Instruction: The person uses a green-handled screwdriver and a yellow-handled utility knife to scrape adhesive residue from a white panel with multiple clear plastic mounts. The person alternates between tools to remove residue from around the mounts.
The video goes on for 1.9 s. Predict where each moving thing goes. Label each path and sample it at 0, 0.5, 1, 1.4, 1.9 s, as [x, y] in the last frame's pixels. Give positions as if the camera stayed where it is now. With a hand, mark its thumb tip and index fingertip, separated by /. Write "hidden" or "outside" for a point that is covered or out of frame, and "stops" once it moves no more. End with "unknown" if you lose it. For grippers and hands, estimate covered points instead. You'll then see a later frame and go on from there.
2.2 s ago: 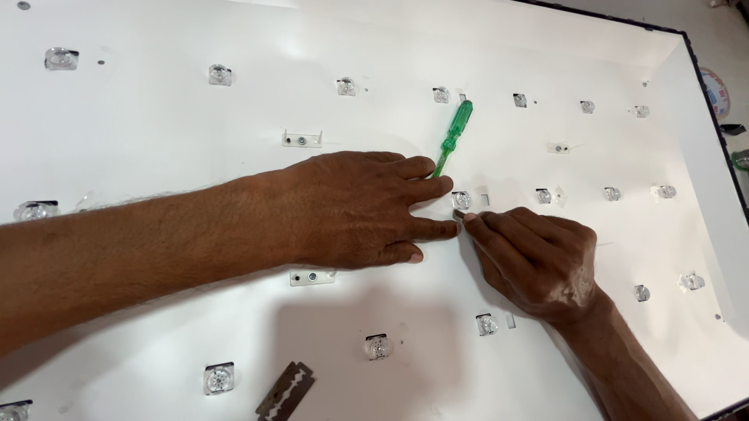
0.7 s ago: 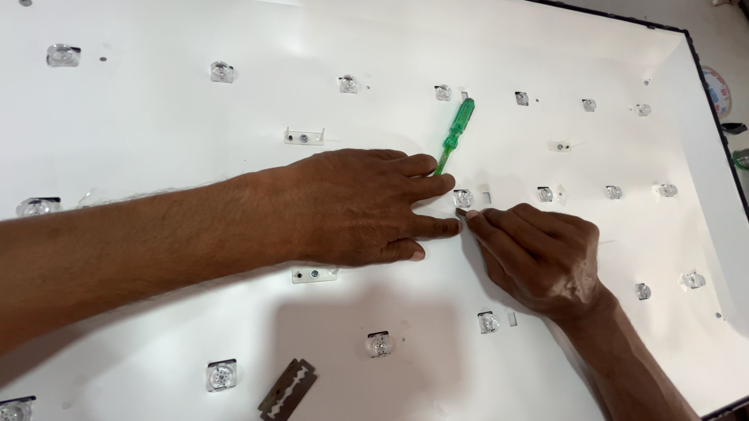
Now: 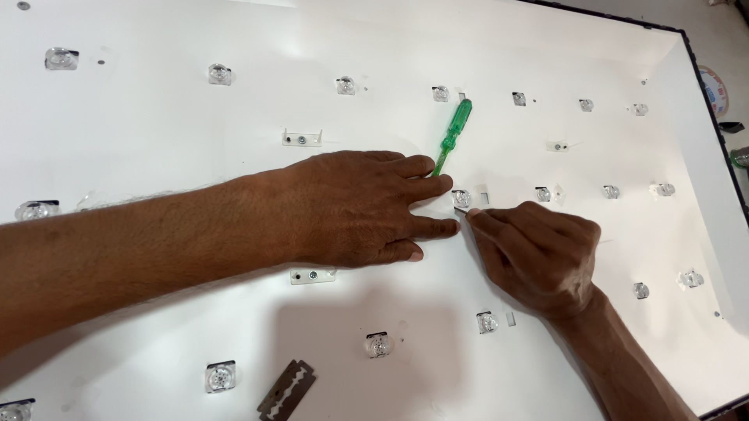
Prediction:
small thin metal blade piece: [461, 210] [460, 211] [476, 208] [486, 205] [461, 202]
left hand: [419, 262]/[455, 224] [418, 261]/[457, 224] [424, 262]/[452, 224] [428, 263]/[445, 229] [431, 273]/[444, 238]
right hand: [476, 214]/[479, 218] [476, 218]/[476, 216] [498, 209]/[494, 208] [511, 204]/[502, 202] [477, 199]/[467, 197]

